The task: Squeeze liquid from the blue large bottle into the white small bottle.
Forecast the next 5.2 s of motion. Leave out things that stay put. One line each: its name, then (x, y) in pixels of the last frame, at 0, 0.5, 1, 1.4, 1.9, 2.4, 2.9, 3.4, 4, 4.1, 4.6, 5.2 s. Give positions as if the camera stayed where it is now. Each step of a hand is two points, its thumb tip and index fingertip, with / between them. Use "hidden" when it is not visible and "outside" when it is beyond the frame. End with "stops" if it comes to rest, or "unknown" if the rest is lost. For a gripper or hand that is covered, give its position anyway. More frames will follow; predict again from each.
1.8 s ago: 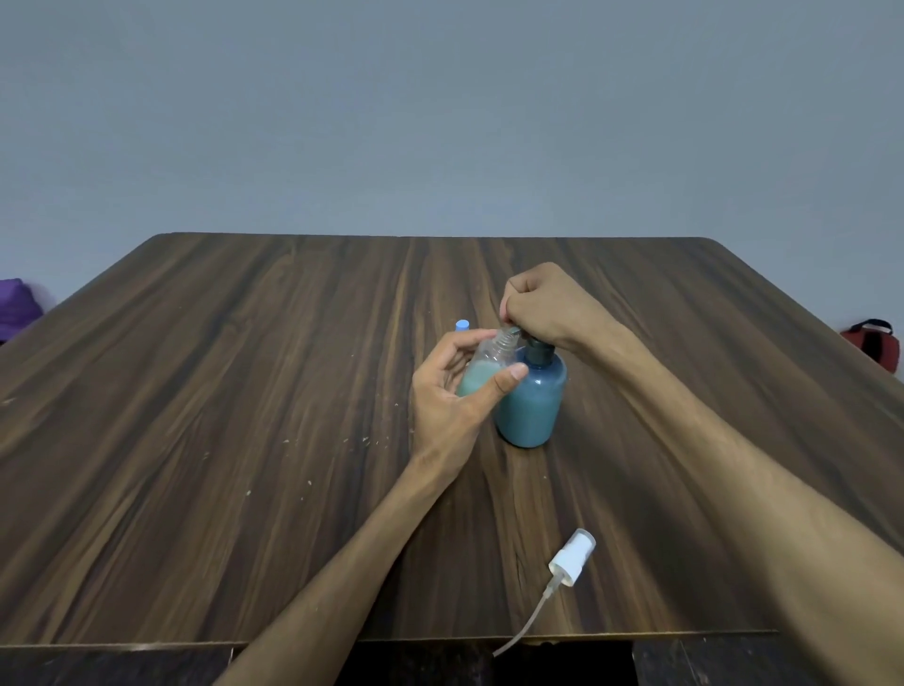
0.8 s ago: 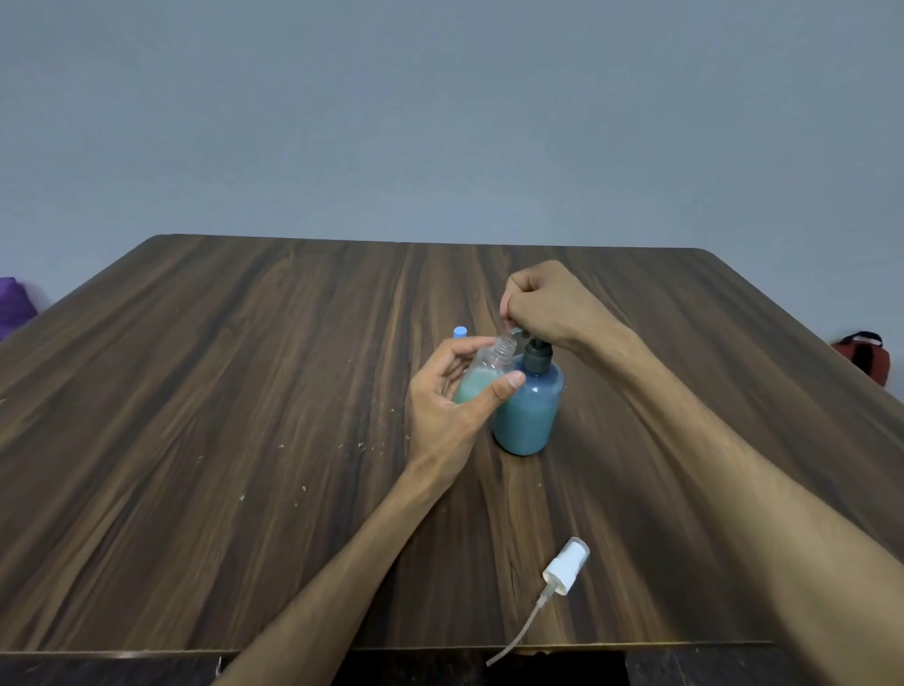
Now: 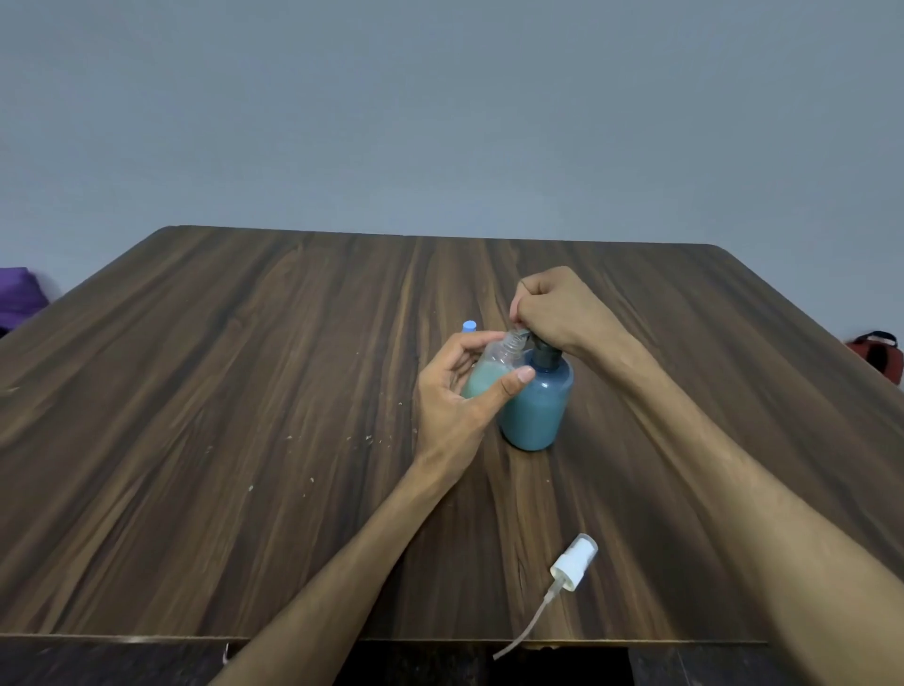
right hand: (531, 312)/(517, 328) (538, 300)/(519, 314) (530, 312)/(515, 329) (533, 303)/(515, 319) (521, 297)/(501, 312) (516, 304)/(508, 320) (519, 292)/(510, 309) (518, 302)/(514, 315) (522, 293)/(524, 303) (518, 300)/(520, 309) (523, 285)/(525, 299) (524, 285)/(526, 298)

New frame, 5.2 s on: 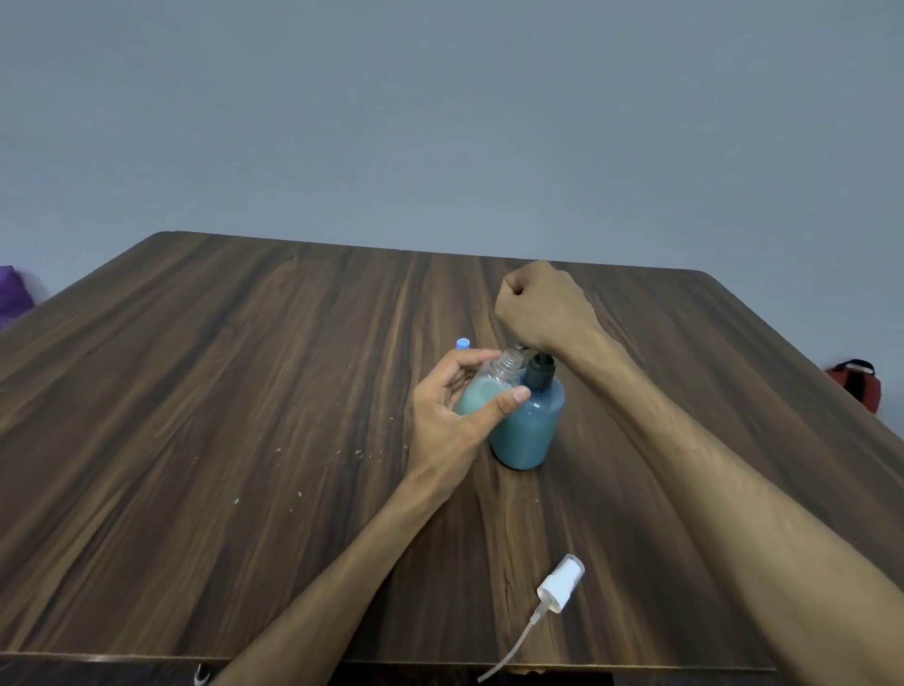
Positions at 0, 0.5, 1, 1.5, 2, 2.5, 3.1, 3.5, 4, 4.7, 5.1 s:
right hand: (519, 304)/(521, 318) (515, 317)/(509, 328) (518, 301)/(512, 315) (516, 317)/(513, 329) (519, 305)/(514, 317) (520, 310)/(515, 323) (524, 303)/(519, 317) (521, 310)/(518, 325) (526, 308)/(516, 322) (536, 306)/(524, 319) (516, 304)/(501, 315)

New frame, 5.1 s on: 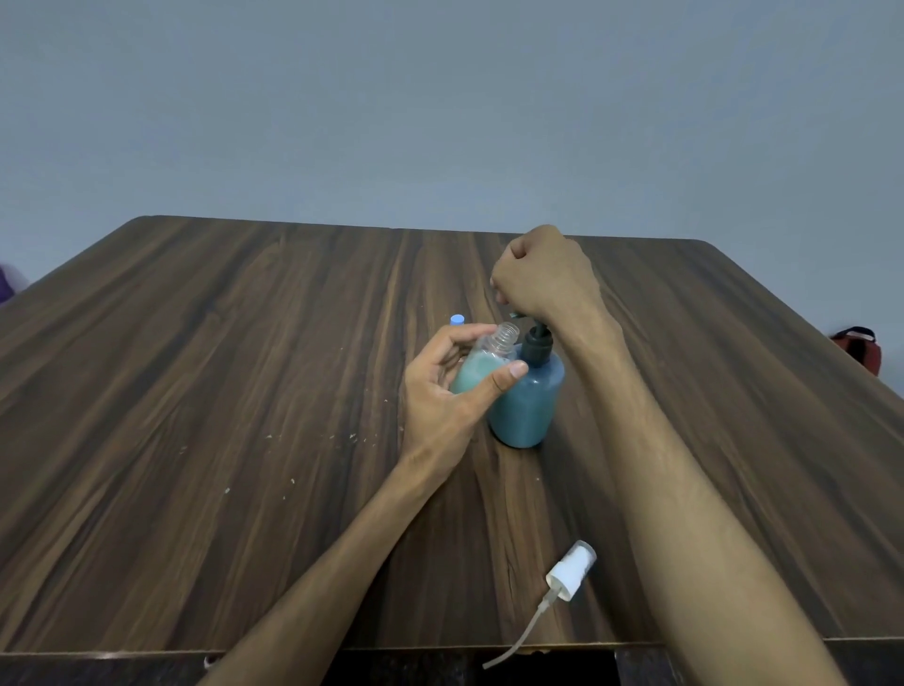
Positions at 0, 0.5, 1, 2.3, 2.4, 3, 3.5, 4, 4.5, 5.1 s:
right hand: (511, 277)/(496, 290) (514, 287)/(506, 303) (513, 288)/(513, 298) (517, 284)/(514, 295) (518, 280)/(515, 292) (520, 282)/(516, 294) (514, 289)/(507, 301) (519, 276)/(515, 291) (515, 289)/(515, 302) (515, 286)/(509, 299)

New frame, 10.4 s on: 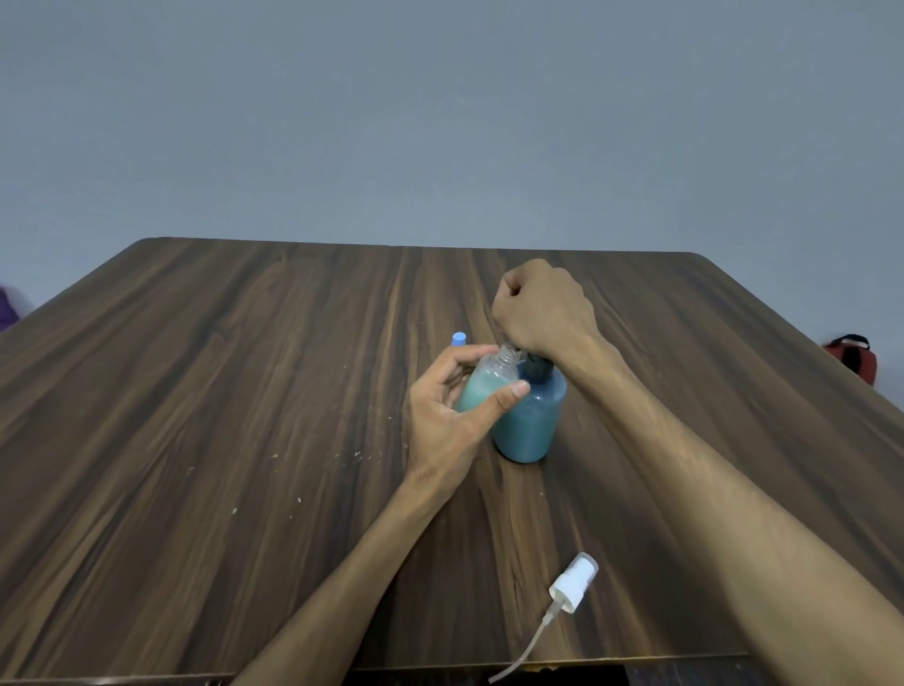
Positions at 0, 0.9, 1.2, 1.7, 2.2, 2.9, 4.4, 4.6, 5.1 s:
right hand: (515, 306)/(502, 319) (514, 301)/(508, 317) (515, 303)/(510, 319) (521, 289)/(516, 304) (516, 304)/(508, 317) (515, 300)/(505, 311) (519, 289)/(507, 302) (515, 307)/(504, 318) (519, 293)/(508, 304)

